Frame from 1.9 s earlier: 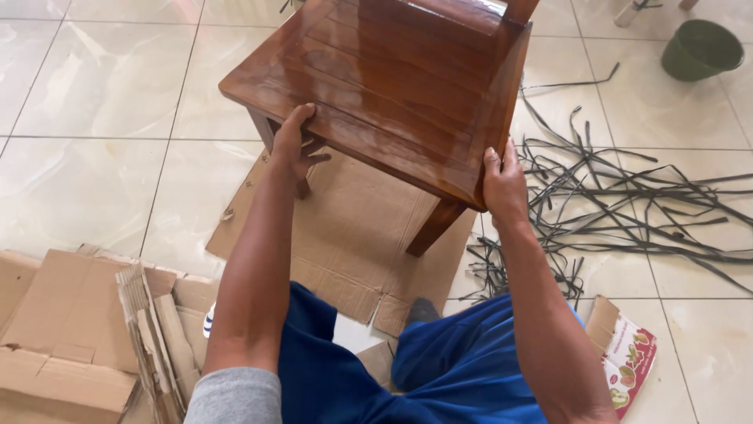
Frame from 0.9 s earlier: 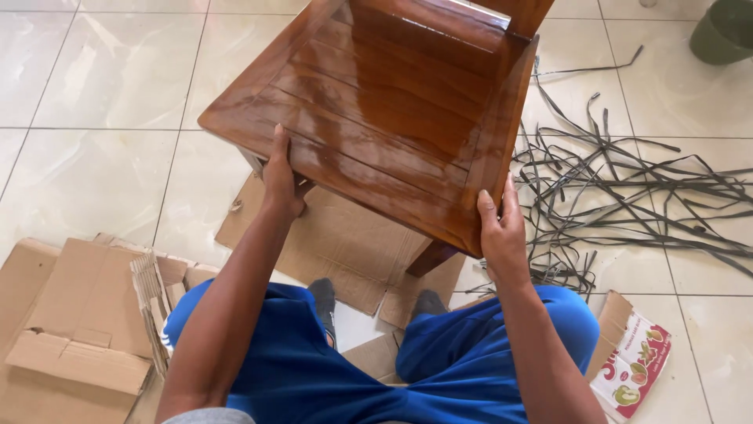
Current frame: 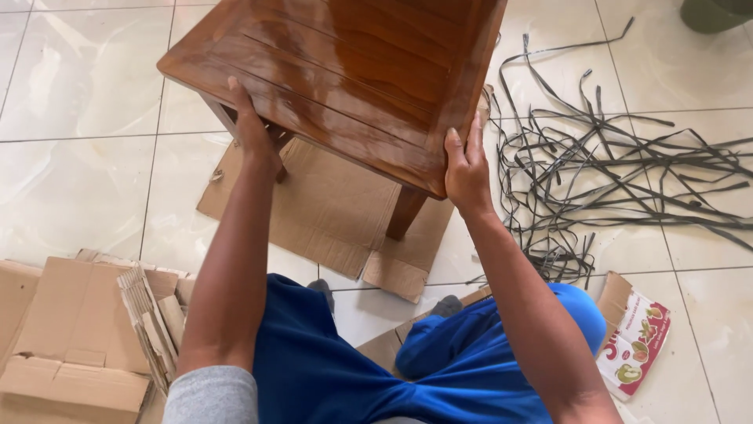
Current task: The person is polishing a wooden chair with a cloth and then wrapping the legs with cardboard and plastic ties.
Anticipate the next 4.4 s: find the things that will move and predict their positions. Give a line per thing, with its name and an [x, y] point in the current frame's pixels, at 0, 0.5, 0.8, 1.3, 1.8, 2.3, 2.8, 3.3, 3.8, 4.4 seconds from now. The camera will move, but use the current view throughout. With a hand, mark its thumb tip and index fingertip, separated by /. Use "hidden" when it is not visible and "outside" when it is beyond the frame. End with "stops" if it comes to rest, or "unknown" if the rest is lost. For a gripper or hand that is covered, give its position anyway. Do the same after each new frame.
glossy wooden chair: [353, 68] [335, 88] stops
left hand: [231, 86]/[265, 89] [374, 201]/[364, 194] [404, 264]/[402, 256] [436, 262]/[441, 253] [449, 285]/[452, 275] [426, 281]/[428, 272] [401, 263]/[401, 258] [323, 278]/[318, 274] [267, 319]/[260, 315] [149, 353]/[122, 348]
right hand: [454, 135]/[471, 111] [434, 186]/[424, 195] [430, 245]/[432, 238] [480, 283]/[482, 276] [467, 295]/[467, 288] [410, 291]/[414, 291] [359, 296]/[371, 290] [311, 334]/[319, 320] [267, 380]/[276, 361] [272, 347]/[264, 335]

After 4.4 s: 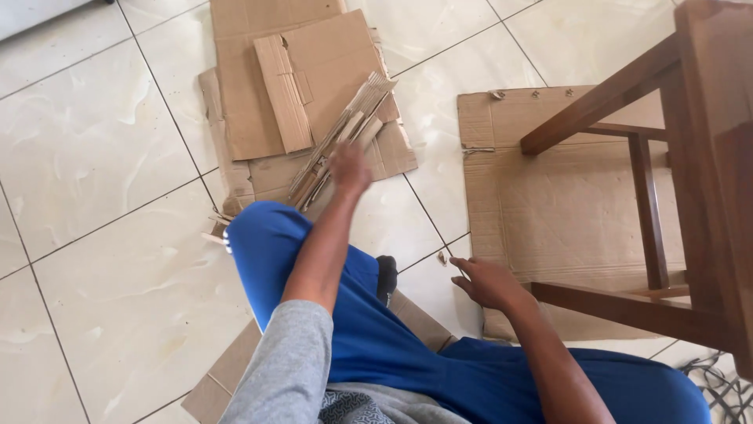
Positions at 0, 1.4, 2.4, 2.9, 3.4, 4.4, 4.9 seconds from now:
curled cardboard sleeve: hidden hidden [406, 212] [404, 237] [403, 229] [607, 239] [639, 296]
long folded cardboard strip: [221, 233] [330, 258] [410, 237] stops
left hand: [364, 168]/[357, 145] [352, 278]/[348, 272] [401, 165]/[401, 147] [392, 241]/[392, 212] [406, 250]/[407, 224] [612, 272]/[613, 240] [634, 299]/[643, 273]
right hand: [457, 280]/[453, 263] [445, 282]/[440, 266] [454, 284]/[450, 269] [458, 287]/[455, 274] [461, 288]/[460, 275] [584, 268]/[593, 256] [617, 315]/[627, 309]

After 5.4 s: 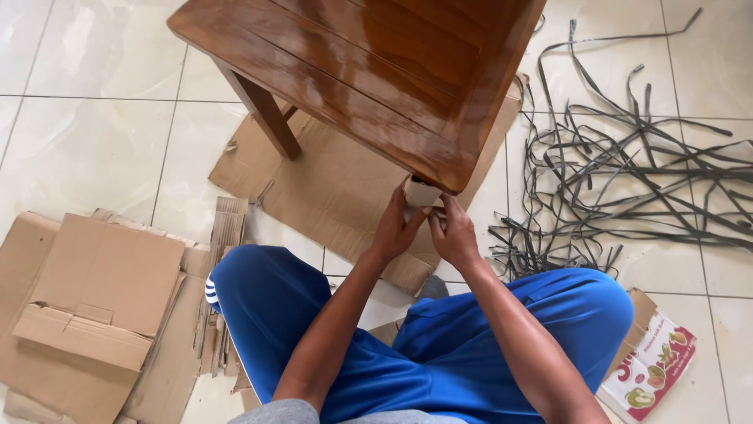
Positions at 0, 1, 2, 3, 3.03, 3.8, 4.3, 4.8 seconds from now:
black plastic tie: hidden hidden [522, 239] [510, 206] [514, 197] [429, 195] [423, 188] [409, 185]
left hand: [428, 207]/[411, 175] [423, 217]/[386, 190] [441, 263]/[436, 259] [451, 225]/[448, 220] [449, 224]/[445, 220] [417, 196]/[411, 174] [406, 183]/[416, 171] [406, 179]/[404, 179]
right hand: [433, 215]/[437, 189] [427, 221]/[443, 196] [519, 240]/[517, 238] [505, 212]/[508, 212] [508, 206]/[510, 207] [428, 203]/[440, 191] [407, 195]/[428, 185] [406, 198]/[428, 188]

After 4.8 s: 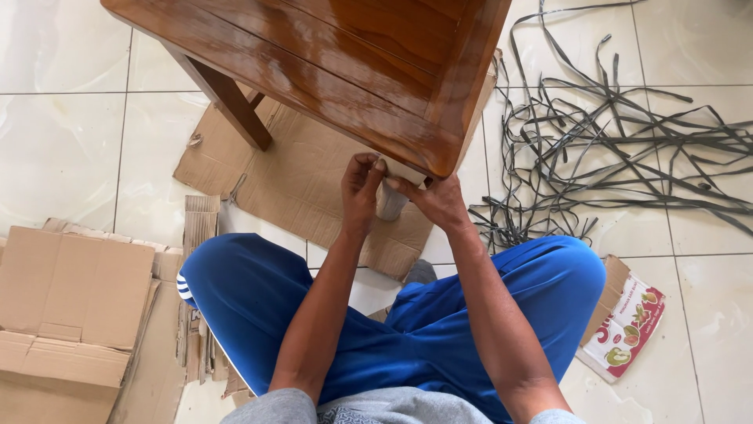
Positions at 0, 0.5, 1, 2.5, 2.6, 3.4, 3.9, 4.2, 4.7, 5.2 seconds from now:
black plastic tie: [386, 168] [392, 169] [364, 173] [402, 195] [402, 195] [401, 195] [402, 196] [400, 200] [402, 195] [399, 190]
left hand: [382, 162]/[380, 162] [385, 159]/[388, 153] [380, 158]/[382, 157] [403, 207]/[402, 204] [403, 207]/[402, 204] [395, 204]/[400, 212] [402, 219]/[409, 212] [399, 214]/[402, 212] [395, 194]/[400, 195] [402, 197]/[400, 196]
right hand: [383, 182]/[406, 171] [381, 186]/[405, 172] [382, 182]/[407, 165] [406, 193]/[405, 196] [406, 193]/[405, 196] [410, 202]/[410, 197] [418, 209]/[409, 201] [411, 210]/[405, 205] [412, 204]/[408, 201] [414, 203]/[407, 198]

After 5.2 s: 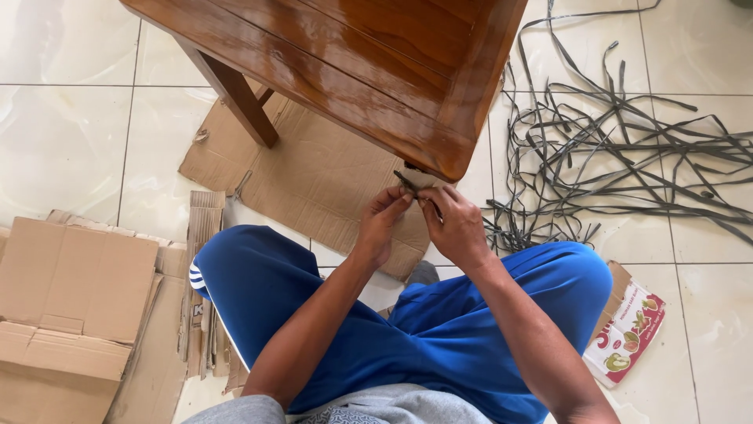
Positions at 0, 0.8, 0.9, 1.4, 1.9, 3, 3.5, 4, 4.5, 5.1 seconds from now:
left hand: [413, 195]/[411, 194] [395, 192]/[397, 191] [394, 189]/[396, 186] [409, 209]/[412, 208] [413, 208]/[415, 211] [411, 196]/[413, 193] [415, 199]/[415, 192] [417, 205]/[418, 200] [409, 205]/[412, 197] [412, 197]/[412, 196]
right hand: [425, 201]/[419, 196] [439, 189]/[444, 191] [439, 188]/[447, 192] [442, 184]/[450, 188] [438, 202]/[438, 197] [419, 203]/[420, 199] [423, 198]/[426, 194] [421, 209]/[417, 197] [420, 210]/[416, 203] [427, 208]/[429, 200]

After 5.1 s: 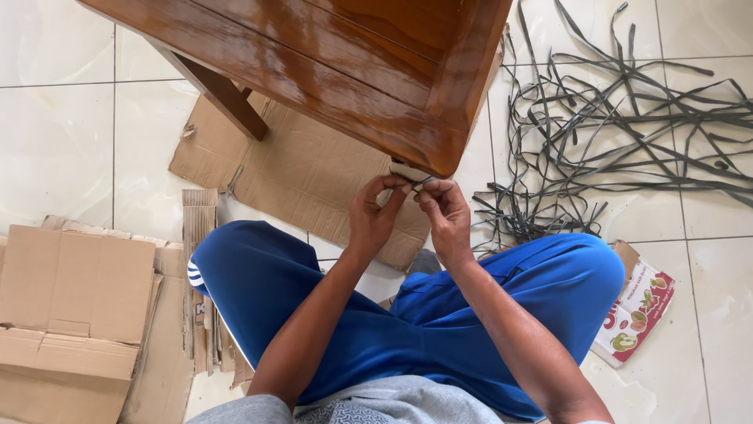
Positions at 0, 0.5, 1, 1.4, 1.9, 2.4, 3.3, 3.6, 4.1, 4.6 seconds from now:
black plastic tie: hidden hidden hidden hidden [489, 219] [421, 187] [429, 168] [421, 180] [386, 196] [397, 217]
left hand: [407, 185]/[407, 184] [404, 176]/[405, 177] [432, 205]/[423, 205] [425, 252]/[423, 248] [424, 253]/[422, 247] [413, 216]/[419, 223] [365, 168]/[368, 140] [377, 175]/[389, 160] [376, 193]/[379, 195] [398, 203]/[396, 207]
right hand: [424, 196]/[425, 188] [430, 191]/[434, 184] [435, 204]/[432, 199] [459, 232]/[465, 219] [471, 224]/[477, 219] [415, 256]/[414, 257] [427, 164]/[431, 177] [426, 171]/[432, 176] [429, 187]/[429, 191] [411, 212]/[410, 214]

